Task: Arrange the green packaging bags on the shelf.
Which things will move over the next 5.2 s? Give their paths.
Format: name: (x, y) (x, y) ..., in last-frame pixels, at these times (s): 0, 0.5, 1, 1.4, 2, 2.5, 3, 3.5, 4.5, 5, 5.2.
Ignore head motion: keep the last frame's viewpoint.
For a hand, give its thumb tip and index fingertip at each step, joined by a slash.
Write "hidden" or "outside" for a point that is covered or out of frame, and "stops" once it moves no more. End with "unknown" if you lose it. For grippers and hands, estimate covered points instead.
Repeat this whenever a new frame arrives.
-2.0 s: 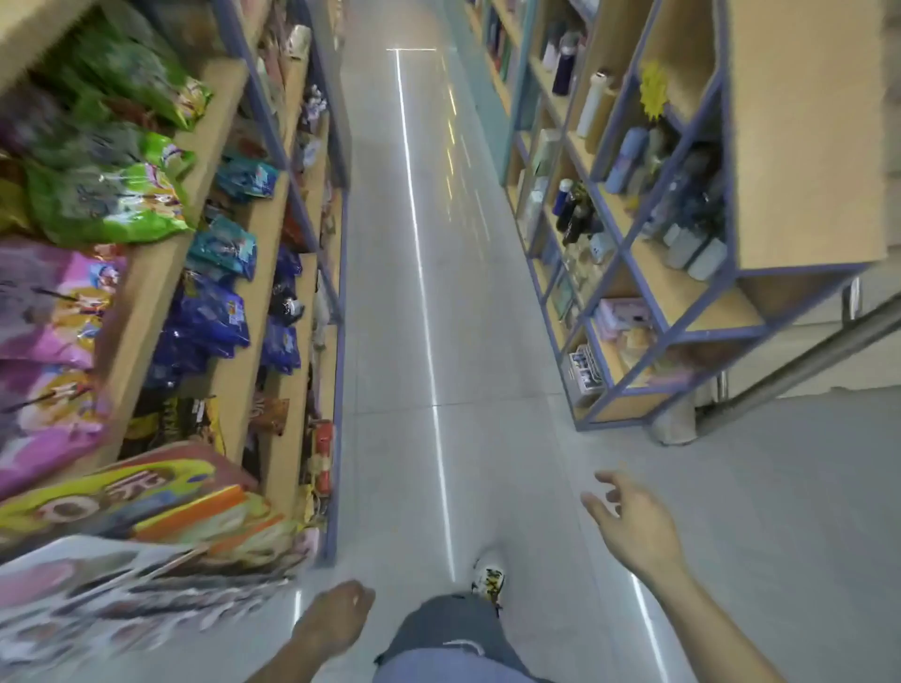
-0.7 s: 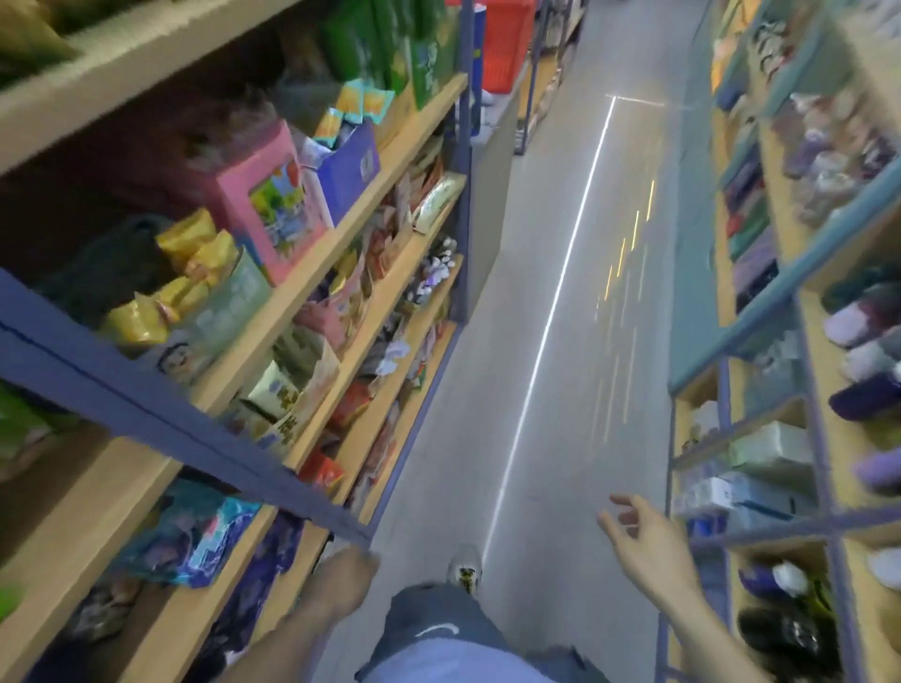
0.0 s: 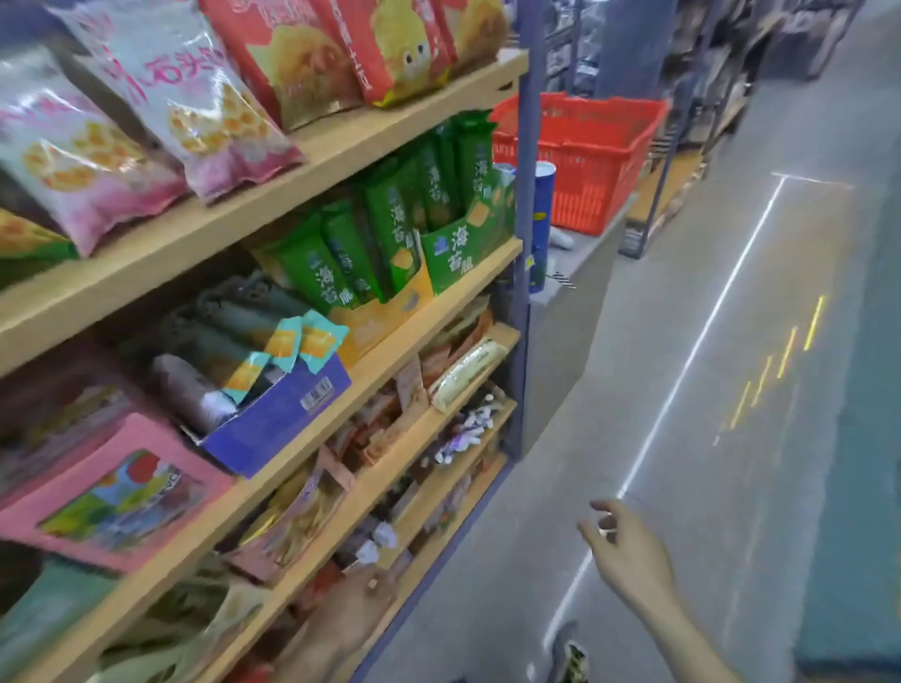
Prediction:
green seaweed snack pack: (394, 225) (394, 225) (394, 225) (417, 187) (491, 123) (474, 138) stops
green seaweed snack pack: (352, 253) (352, 253) (352, 253) (352, 253) (352, 253) (352, 253) (370, 243) (533, 112) (495, 118) stops
green seaweed snack pack: (313, 268) (313, 268) (313, 268) (313, 268) (313, 268) (313, 268) (335, 260) (356, 253) (408, 208) (514, 166) (530, 142)
left hand: (390, 570)/(391, 593) (419, 350)/(395, 331) (387, 252)/(351, 203) (374, 245)/(366, 224) (363, 263)/(358, 228) (381, 248)/(352, 212) (350, 262)/(340, 244) (334, 275)/(337, 261) (406, 222)/(389, 195) (450, 204)/(430, 189) (448, 225)/(422, 208)
right hand: (580, 522)/(590, 508) (469, 281)/(475, 262) (398, 220)/(428, 186) (398, 205)/(424, 189) (475, 139)/(507, 129) (435, 184)/(450, 162) (378, 237)/(393, 217) (532, 120)/(556, 101) (457, 202)/(468, 170) (509, 166)/(525, 156) (527, 145)/(549, 134)

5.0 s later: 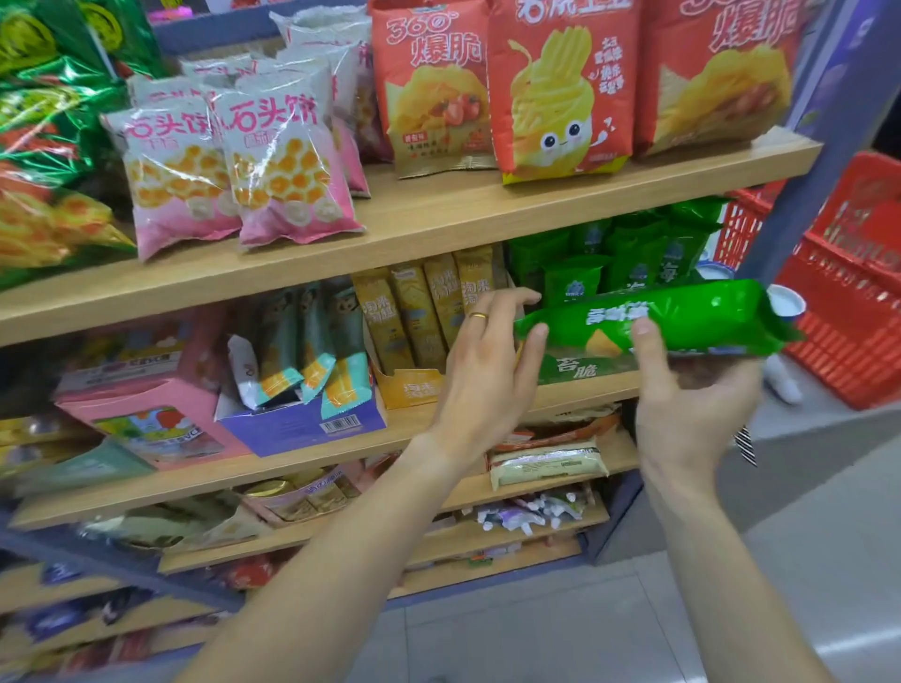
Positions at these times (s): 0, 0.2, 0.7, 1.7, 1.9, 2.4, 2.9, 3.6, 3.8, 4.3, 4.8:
green seaweed snack pack: (573, 284) (573, 284) hidden hidden hidden hidden (600, 285) (619, 271) (603, 281) stops
green seaweed snack pack: (655, 321) (696, 302) (639, 248) (600, 270) (585, 273) (544, 266) (561, 270) (557, 271) (552, 281) (549, 291) (549, 291)
left hand: (538, 327)/(528, 295) (550, 335)/(535, 299) (545, 360)/(548, 330) (533, 363)/(539, 322) (529, 367)/(533, 321) (518, 311)/(506, 300) (553, 297)/(522, 266) (558, 296)/(526, 253) (553, 309)/(528, 281) (545, 311)/(533, 266) (499, 341)/(495, 288)
right hand: (645, 318)/(689, 310) (692, 301)/(747, 298) (617, 242)/(674, 241) (559, 281)/(622, 278) (547, 283)/(610, 275) (531, 280)/(570, 269) (617, 280)/(627, 240) (660, 246)/(661, 238) (630, 255)/(621, 244) (615, 287)/(638, 245) (552, 309)/(559, 278)

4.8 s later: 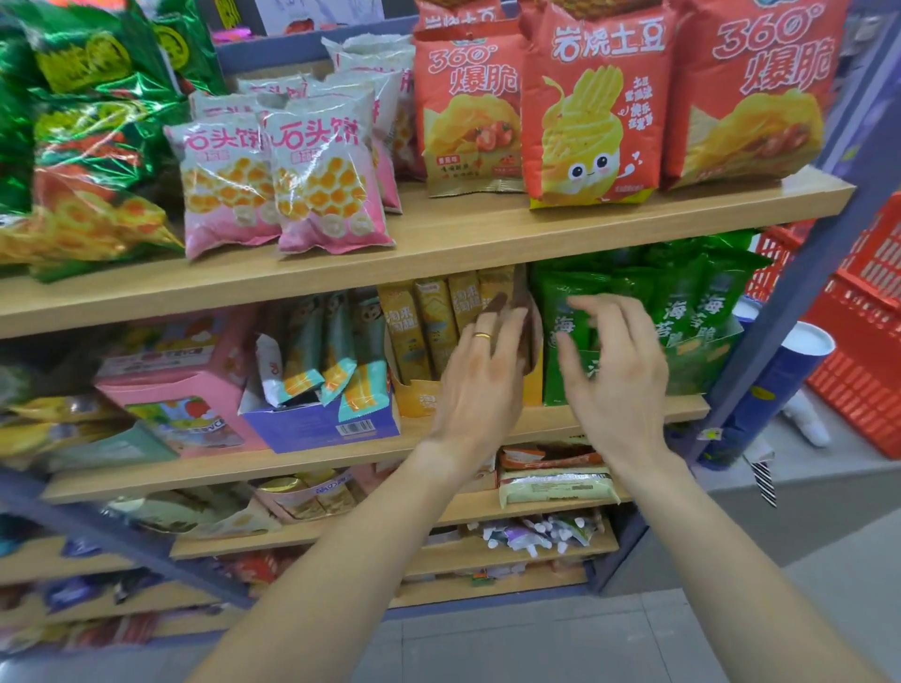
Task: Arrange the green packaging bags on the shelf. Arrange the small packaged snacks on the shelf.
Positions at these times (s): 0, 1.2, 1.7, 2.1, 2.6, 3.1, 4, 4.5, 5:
small white and red snack packet: (270, 368) (270, 368) (270, 368) (255, 347) (255, 412) (243, 407) (267, 423) (251, 419) (216, 415)
bunch of teal snack packets: (335, 352) (335, 352) (335, 352) (335, 352) (335, 352) (335, 352) (335, 352) (335, 352) (306, 332)
left hand: (516, 359)/(516, 307) (331, 410)/(309, 367) (259, 443)/(248, 402) (232, 442)/(239, 404) (202, 418)/(234, 412) (173, 414)/(225, 420) (234, 428)/(248, 420) (212, 433)/(234, 433) (196, 439)/(202, 432)
right hand: (571, 332)/(580, 302) (355, 358)/(380, 345) (252, 362)/(287, 348) (252, 329)/(270, 336) (283, 435)/(253, 414) (265, 410)/(268, 393) (291, 396)/(297, 388) (268, 418)/(277, 399) (265, 367)/(346, 367)

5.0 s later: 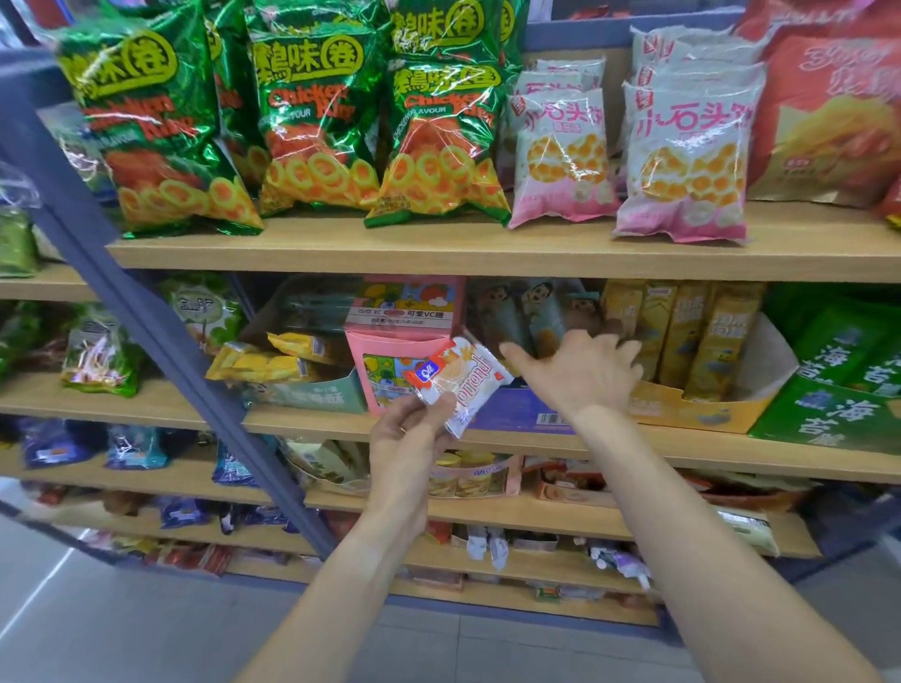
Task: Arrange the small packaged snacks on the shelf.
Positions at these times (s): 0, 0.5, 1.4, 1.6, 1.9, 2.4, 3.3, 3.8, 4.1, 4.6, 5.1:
small white and red snack packet: (459, 380) (455, 392) (447, 391) (450, 388) (455, 386) (455, 377) (489, 315) hidden hidden hidden hidden
bunch of teal snack packets: (542, 315) (529, 320) (513, 354) (508, 357) (520, 355) (540, 342) (567, 341) (560, 356) (550, 402) (456, 379) (402, 312)
left hand: (451, 400)/(445, 394) (455, 426)/(440, 406) (447, 416)/(448, 398) (451, 416)/(451, 403) (455, 413)/(448, 400) (458, 405)/(447, 392) (506, 341)/(493, 351) (500, 326)/(510, 339) (518, 379)/(528, 380) (413, 371)/(435, 368) (366, 289)/(358, 304)
right hand: (511, 343)/(574, 358) (523, 355)/(558, 349) (478, 335)/(519, 324) (478, 339)/(522, 309) (482, 334)/(528, 323) (513, 329)/(528, 337) (545, 320)/(564, 327) (533, 357)/(559, 353) (555, 372)/(548, 386) (475, 370)/(459, 363) (441, 297)/(440, 296)

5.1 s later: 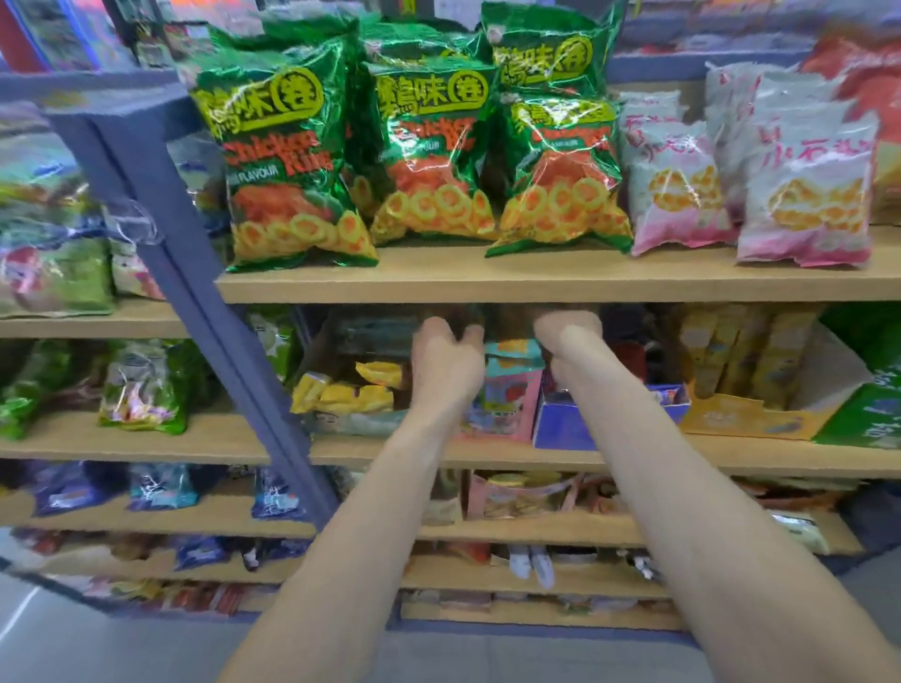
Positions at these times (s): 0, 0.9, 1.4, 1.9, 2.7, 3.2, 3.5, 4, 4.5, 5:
bunch of teal snack packets: (507, 338) (492, 338) stops
bunch of yellow snack bars: (335, 396) (335, 396) (335, 396) hidden hidden (763, 369) (744, 349) (697, 351) (702, 354) (723, 351)
pair of yellow snack bars: (383, 373) (383, 373) (376, 387) (368, 400) (651, 410) outside (860, 361) (793, 358) (835, 362) (800, 360)
left hand: (473, 317)/(466, 332) (448, 334)/(448, 357) (414, 367)/(404, 328) (335, 416)/(342, 363) unknown
right hand: (536, 321)/(546, 321) (531, 319)/(527, 347) (489, 353)/(511, 333) (378, 408)/(367, 354) unknown

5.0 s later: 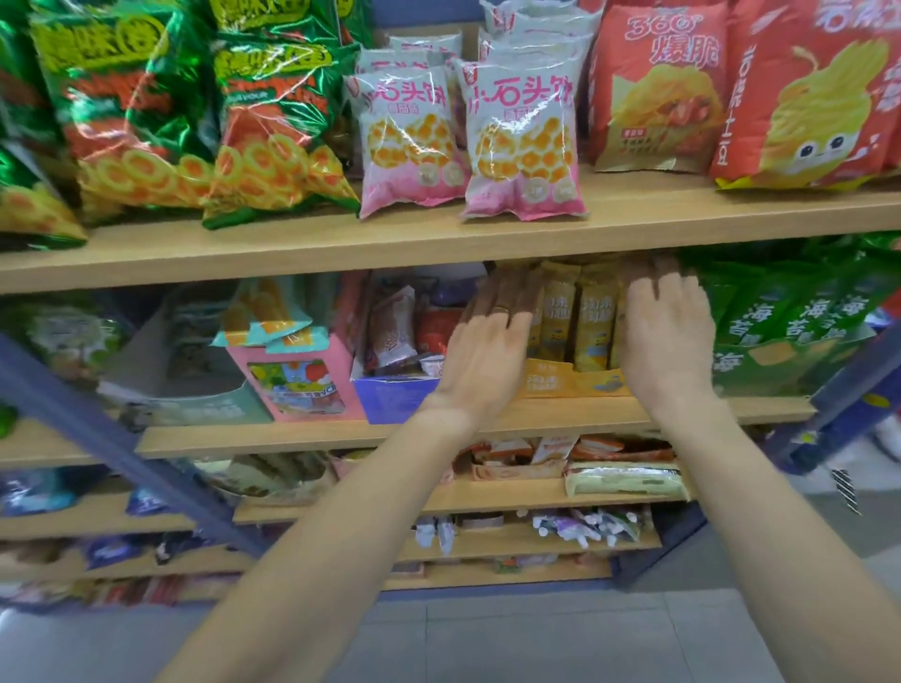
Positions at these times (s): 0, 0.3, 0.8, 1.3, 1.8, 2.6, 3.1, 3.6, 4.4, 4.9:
bunch of teal snack packets: (270, 314) (270, 314) (270, 314) (245, 309) (148, 344) (143, 336) (184, 378) (191, 371) (203, 368) (203, 368)
left hand: (510, 344)/(516, 325) (420, 381)/(430, 346) (171, 334)/(172, 320) (203, 310)/(199, 309) (146, 377)/(126, 360) (134, 378)/(140, 364) (139, 411)/(141, 389) (152, 418)/(160, 392) (333, 450)/(339, 386) (366, 406)/(362, 363)
right hand: (654, 332)/(647, 312) (453, 369)/(454, 341) (270, 295)/(312, 301) (226, 306)/(272, 316) (133, 348)/(162, 328) (133, 333)/(168, 298) (177, 377)/(172, 361) (170, 381)/(192, 381) (396, 402)/(409, 370) (472, 374)/(497, 368)

